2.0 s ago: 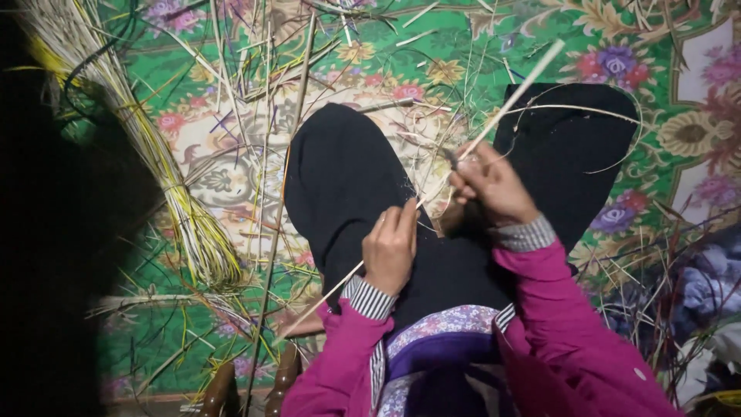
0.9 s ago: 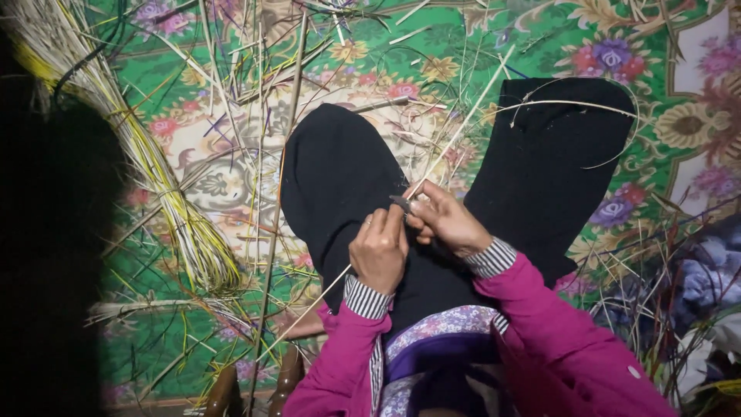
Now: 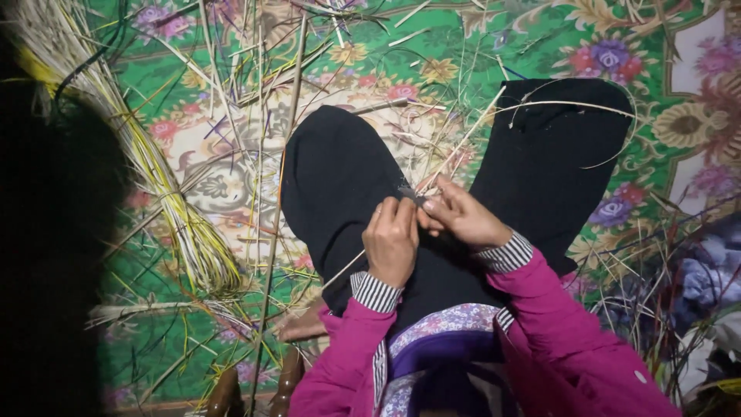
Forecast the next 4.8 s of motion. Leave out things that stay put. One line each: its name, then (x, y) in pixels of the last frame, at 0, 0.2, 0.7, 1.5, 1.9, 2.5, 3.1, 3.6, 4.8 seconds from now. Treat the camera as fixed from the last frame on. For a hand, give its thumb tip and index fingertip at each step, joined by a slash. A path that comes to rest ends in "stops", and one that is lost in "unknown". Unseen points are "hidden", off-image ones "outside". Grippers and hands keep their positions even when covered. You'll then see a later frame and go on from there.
thin pale bamboo strip: (394, 215) (388, 232) (386, 237) (363, 252) (383, 239) (383, 245) (381, 229) (372, 234) (379, 241)
small dark-handled knife: (434, 210) (435, 206) (452, 202) (491, 194) (420, 232) (469, 194) (467, 177) (405, 238) (439, 211)
left hand: (416, 207)/(414, 203) (415, 212)/(414, 207) (407, 225)/(408, 214) (370, 248)/(374, 242) (392, 221)/(393, 220) (391, 236)/(394, 230) (377, 237)/(380, 231) (380, 224)/(382, 219) (382, 244)/(382, 235)
right hand: (428, 206)/(422, 189) (432, 202)/(433, 187) (444, 202)/(435, 164) (481, 165)/(474, 146) (411, 221)/(403, 204) (456, 177)/(450, 156) (463, 147)/(478, 122) (391, 218)/(382, 203) (434, 189)/(430, 175)

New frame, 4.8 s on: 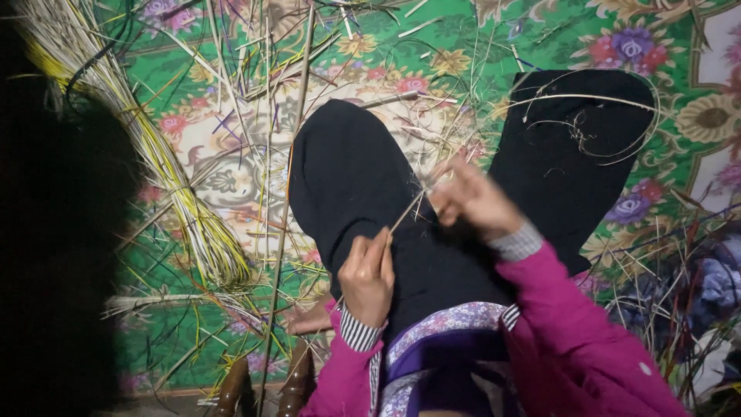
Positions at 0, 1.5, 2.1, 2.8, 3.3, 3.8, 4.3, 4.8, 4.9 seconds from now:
thin pale bamboo strip: (384, 236) (396, 231) (378, 234) (383, 229) (402, 211) (418, 209) (394, 231) (353, 255) (369, 243)
small dark-handled knife: (446, 206) (438, 206) (423, 225) (447, 209) (446, 204) (463, 189) (433, 208) (559, 145) (536, 159)
left hand: (387, 239)/(387, 231) (411, 217)/(408, 224) (384, 227)/(383, 236) (389, 236)/(382, 238) (386, 235)/(387, 233) (392, 242)/(393, 241) (403, 236)/(400, 225) (352, 259)/(352, 256) (370, 246)/(373, 246)
right hand: (442, 183)/(437, 169) (429, 193)/(428, 181) (417, 216)/(405, 198) (444, 194)/(431, 167) (441, 181)/(435, 162) (455, 176)/(450, 161) (435, 195)/(435, 177) (559, 125)/(562, 108) (474, 176)/(463, 192)

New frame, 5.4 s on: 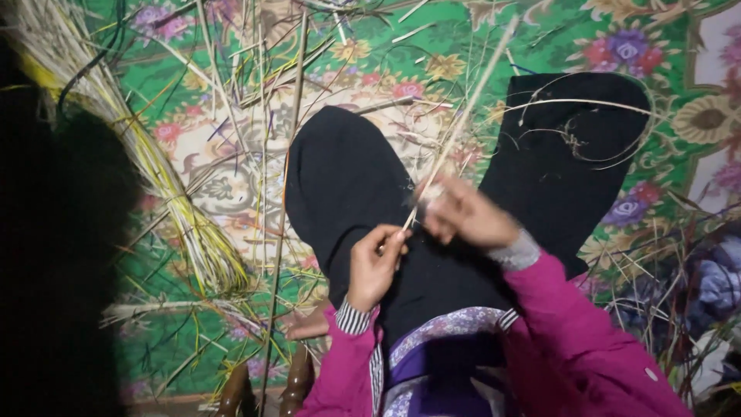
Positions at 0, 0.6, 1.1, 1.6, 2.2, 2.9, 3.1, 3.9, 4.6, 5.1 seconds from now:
thin pale bamboo strip: (417, 206) (436, 219) (430, 223) (401, 255) (437, 217) (444, 257) (415, 260) (441, 252) (416, 266) (420, 246)
small dark-handled knife: (438, 218) (468, 200) (443, 218) (557, 152) (477, 192) (540, 184) (559, 150) (503, 197) (505, 192) (439, 234)
left hand: (401, 236)/(408, 234) (406, 259)/(412, 266) (418, 222)/(422, 219) (395, 259)/(400, 262) (417, 233)/(423, 230) (414, 279)/(420, 285) (397, 274)/(403, 276) (420, 271)/(424, 276) (401, 278)/(406, 280) (409, 257)/(411, 260)
right hand: (437, 205)/(428, 177) (463, 192)/(448, 172) (444, 211)/(438, 200) (554, 142)/(562, 125) (473, 177)/(462, 161) (535, 173)/(527, 164) (570, 159)/(560, 124) (500, 186)/(489, 168) (500, 188)/(494, 161) (439, 226)/(430, 222)

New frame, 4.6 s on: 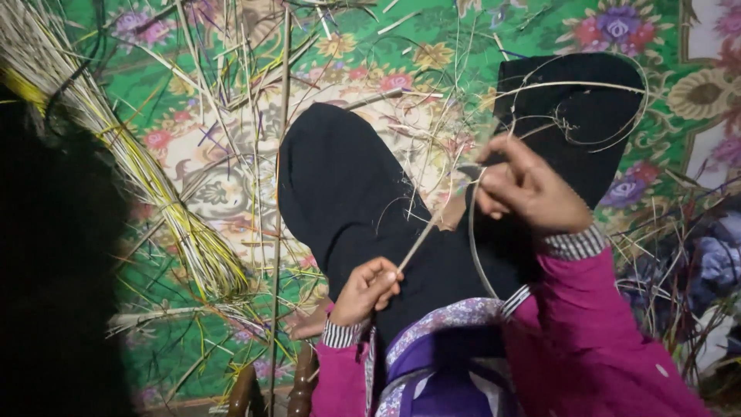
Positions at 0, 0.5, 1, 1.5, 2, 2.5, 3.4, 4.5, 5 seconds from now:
thin pale bamboo strip: (405, 262) (408, 242) (385, 257) (397, 236) (363, 256) (357, 201) (454, 152) (380, 188) (424, 151)
small dark-handled knife: (489, 183) (426, 229) (518, 153) (417, 234) (543, 149) (496, 169) (474, 191) (451, 199) (419, 205)
left hand: (392, 275)/(397, 276) (398, 253)/(401, 256) (373, 278)/(375, 279) (399, 241)/(398, 241) (356, 272)/(358, 271) (360, 203)/(363, 194) (352, 209)/(339, 217) (318, 203)/(320, 189) (319, 198)/(315, 189)
right hand: (484, 179)/(476, 152) (425, 221)/(416, 217) (511, 157)/(496, 145) (412, 231)/(401, 216) (543, 118)/(544, 96) (459, 163)/(501, 125) (476, 139)/(481, 133) (449, 152)/(459, 144) (413, 175)/(429, 133)

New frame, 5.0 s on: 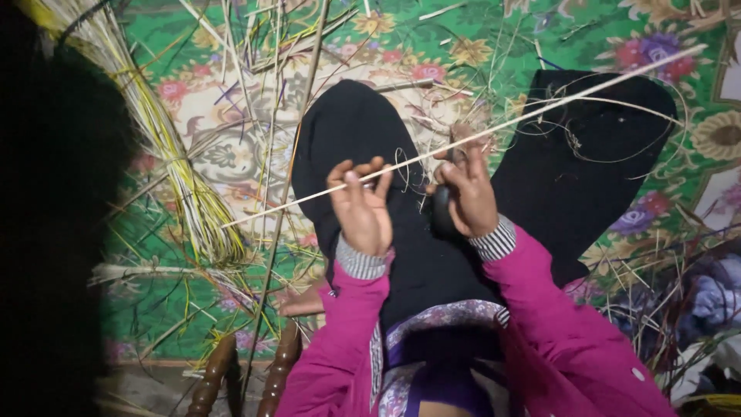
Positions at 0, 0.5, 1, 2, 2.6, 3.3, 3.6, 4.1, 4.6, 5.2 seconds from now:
thin pale bamboo strip: (461, 142) (493, 144) (305, 161) (453, 79) (474, 81) (517, 109) (525, 120) (504, 102) (522, 133) (519, 134)
small dark-handled knife: (446, 197) (466, 193) (454, 218) (456, 200) (459, 197) (467, 198) (491, 188) (456, 211) (500, 189) (496, 192)
left hand: (347, 175)/(345, 166) (381, 180)/(384, 170) (398, 161)/(417, 160) (407, 181)/(413, 169) (414, 188)/(416, 183) (425, 223)/(428, 222) (417, 251)/(424, 247) (430, 217)/(436, 222) (424, 247)/(426, 253) (425, 251)/(429, 258)
right hand: (445, 165)/(467, 126) (463, 149)/(475, 128) (445, 176)/(445, 154) (441, 185)/(444, 142) (456, 169)/(452, 161) (463, 190)/(457, 174) (486, 179)/(480, 162) (454, 198)/(446, 190) (493, 174)/(498, 141) (491, 182)/(479, 163)

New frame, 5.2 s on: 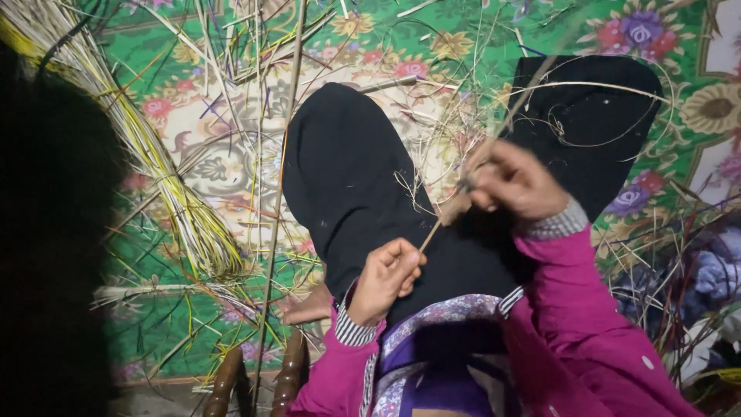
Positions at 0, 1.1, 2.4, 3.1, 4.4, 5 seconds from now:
thin pale bamboo strip: (500, 130) (469, 113) (475, 124) (469, 127) (496, 123) (509, 112)
small dark-handled knife: (480, 190) (442, 208) (444, 225) (463, 189) (471, 197) (463, 206)
left hand: (414, 253)/(419, 260) (406, 237)/(411, 238) (411, 253)/(417, 256) (407, 252)/(410, 256) (425, 240)/(432, 245) (431, 229)/(435, 227)
right hand: (475, 181)/(462, 162) (441, 199)/(433, 189) (445, 214)/(434, 205) (463, 178)/(457, 160) (468, 190)/(458, 174) (461, 200)/(451, 186)

